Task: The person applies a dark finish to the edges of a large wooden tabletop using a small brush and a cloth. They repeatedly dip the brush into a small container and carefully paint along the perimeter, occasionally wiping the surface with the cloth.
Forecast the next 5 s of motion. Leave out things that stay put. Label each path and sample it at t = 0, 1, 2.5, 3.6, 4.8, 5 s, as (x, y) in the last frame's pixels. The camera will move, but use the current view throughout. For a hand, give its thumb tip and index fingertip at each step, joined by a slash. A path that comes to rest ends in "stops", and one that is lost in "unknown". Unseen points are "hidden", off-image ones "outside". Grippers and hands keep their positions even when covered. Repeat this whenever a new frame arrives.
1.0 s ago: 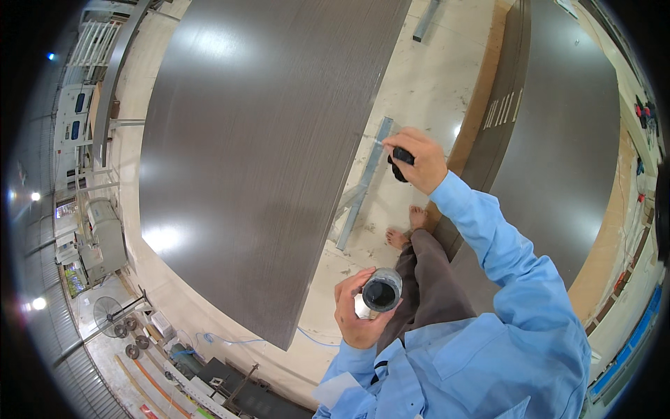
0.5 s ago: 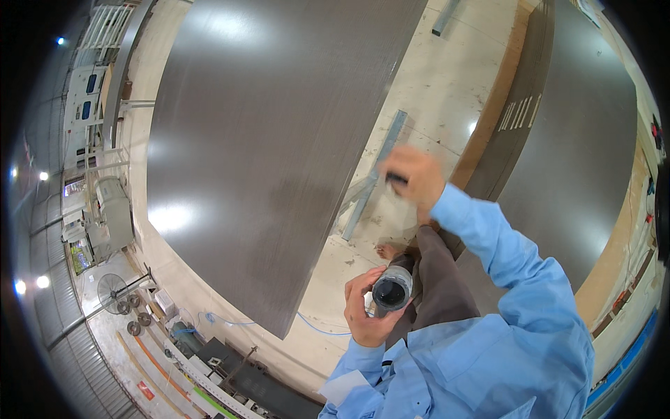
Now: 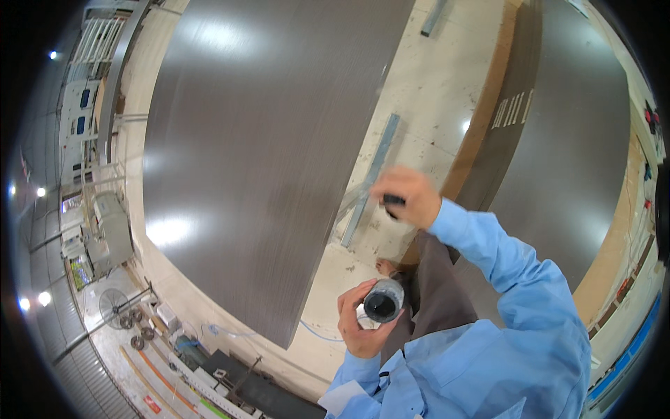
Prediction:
small jar of dark finish: (383, 302) (385, 278) (395, 276) (373, 304) (352, 341) (353, 341)
small thin paintbrush: (372, 195) (397, 109) (395, 109) (383, 137) (376, 172) (367, 210)
black cloth: (393, 204) (416, 117) (409, 126) (396, 156) (391, 198) (384, 229)
left hand: (399, 310)/(369, 287) (404, 290)/(372, 259) (410, 288)/(386, 257) (387, 314)/(363, 289) (361, 348)/(344, 332) (362, 348)/(345, 331)
right hand: (382, 188)/(376, 180) (407, 107)/(400, 99) (395, 110)/(394, 104) (383, 154)/(381, 146) (383, 188)/(381, 184) (374, 205)/(370, 201)

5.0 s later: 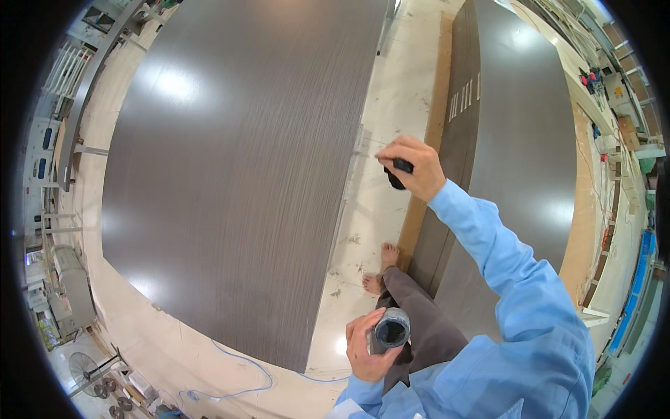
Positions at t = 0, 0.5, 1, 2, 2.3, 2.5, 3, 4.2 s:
small jar of dark finish: (392, 330) (396, 318) (391, 324) (381, 347) (378, 354) (374, 360) (367, 373) (345, 395)
small thin paintbrush: (377, 157) (374, 160) (363, 182) (361, 206) (356, 213) (343, 289) (351, 257) (328, 346)
black cloth: (398, 173) (393, 176) (381, 194) (380, 222) (376, 228) (362, 295) (368, 269) (344, 350)
left hand: (403, 338)/(380, 317) (410, 326)/(383, 305) (404, 331)/(378, 310) (396, 354)/(370, 337) (392, 360)/(366, 344) (389, 365)/(362, 348) (381, 377)/(356, 364) (361, 396)/(333, 387)
right hand: (382, 151)/(380, 144) (380, 177)/(378, 167) (370, 188)/(368, 179) (374, 227)/(371, 215) (365, 238)/(361, 228) (354, 283)/(345, 280) (361, 274)/(356, 262) (341, 343)/(332, 341)

